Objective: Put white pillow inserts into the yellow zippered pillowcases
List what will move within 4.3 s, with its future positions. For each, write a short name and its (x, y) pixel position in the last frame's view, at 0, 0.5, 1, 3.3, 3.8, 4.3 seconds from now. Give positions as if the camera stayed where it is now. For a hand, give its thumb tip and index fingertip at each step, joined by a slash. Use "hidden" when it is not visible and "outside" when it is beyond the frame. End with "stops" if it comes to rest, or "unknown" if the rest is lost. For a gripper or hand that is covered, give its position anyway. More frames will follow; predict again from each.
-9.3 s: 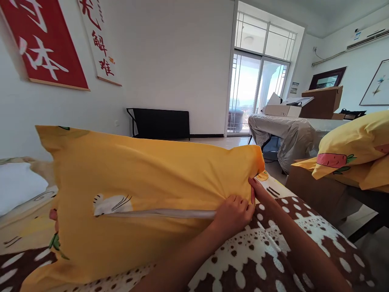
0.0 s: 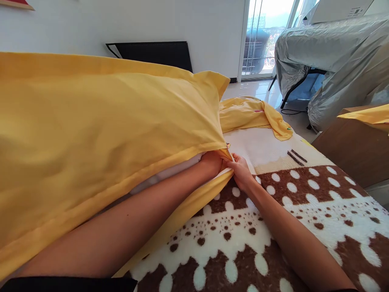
yellow zippered pillowcase: (115, 138) (115, 136) (114, 138) (109, 141) stops
white pillow insert: (164, 174) (166, 175) (157, 179) (117, 196) (126, 194) (133, 186)
left hand: (223, 157)/(228, 150) (220, 160)/(227, 154) (225, 159)/(226, 156) (228, 160)/(233, 162) (227, 158)/(229, 156) (224, 154)/(224, 152)

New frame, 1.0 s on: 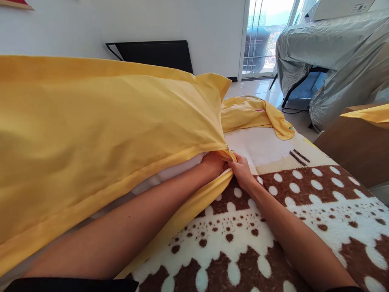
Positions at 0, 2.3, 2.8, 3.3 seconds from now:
white pillow insert: (158, 179) (119, 196) (128, 194) (135, 186)
left hand: (226, 158)/(228, 155) (230, 160)/(235, 162) (229, 158)/(231, 156) (225, 154)/(225, 151)

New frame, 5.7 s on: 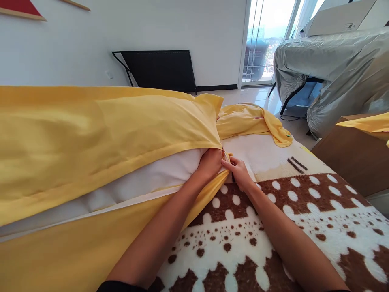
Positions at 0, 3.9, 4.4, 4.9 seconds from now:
yellow zippered pillowcase: (115, 146) (89, 217) (46, 168) hidden
white pillow insert: (143, 180) (106, 169) (183, 213) outside
right hand: (224, 161)/(223, 164) (189, 202)/(193, 203) (116, 287)/(98, 275) unknown

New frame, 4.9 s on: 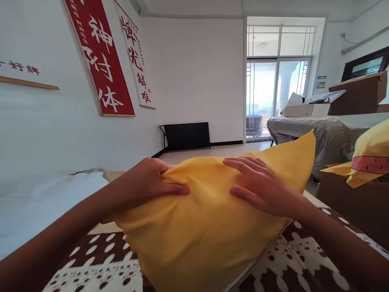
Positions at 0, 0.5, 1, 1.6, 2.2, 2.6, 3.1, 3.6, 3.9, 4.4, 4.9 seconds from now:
yellow zippered pillowcase: (213, 215) (200, 230) (213, 205) (252, 229) (249, 214) (263, 238) (257, 208) (257, 215) (254, 212) (259, 217) (254, 210)
white pillow insert: (227, 241) (229, 285) (225, 267) (235, 199) (218, 186) (232, 203) (222, 215) (244, 240) (240, 235) (236, 239) (239, 229)
left hand: (181, 195)/(173, 194) (119, 215)/(123, 204) (146, 152)/(140, 154) (185, 240)/(195, 237) (190, 244)/(195, 233) (179, 242)/(179, 240) (187, 258)/(192, 257) outside outside outside outside
right hand: (233, 208)/(219, 188) (211, 184)/(223, 184) (219, 146)/(241, 147) (230, 181)/(235, 184) (252, 192)/(269, 194) (241, 236)/(246, 226) (204, 253)/(203, 257) (201, 277)/(203, 268) (191, 262)/(192, 261) (182, 278)/(186, 278) (183, 270)/(179, 269)

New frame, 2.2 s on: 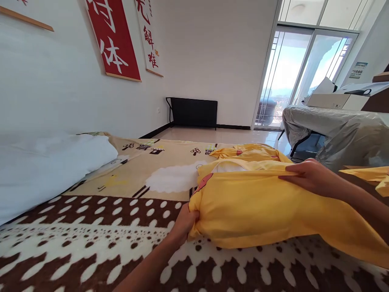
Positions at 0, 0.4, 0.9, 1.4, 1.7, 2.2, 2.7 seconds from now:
yellow zippered pillowcase: (267, 203) (279, 229) (282, 200) (273, 204) (270, 201) (271, 205) (270, 199)
white pillow insert: (234, 168) (246, 188) (239, 200) (254, 225) (251, 220) (243, 222) (250, 215)
left hand: (198, 220)/(203, 211) (184, 215)/(184, 212) (197, 236)/(202, 235) (170, 276)/(172, 281) (168, 273)/(175, 274) (176, 263)/(172, 269) (174, 262)/(168, 271)
right hand: (277, 181)/(296, 187) (260, 226)/(263, 215) (219, 237)/(216, 239) (208, 252)/(210, 244) (199, 237)/(199, 236) (188, 248)/(191, 249) (190, 243)/(186, 241)

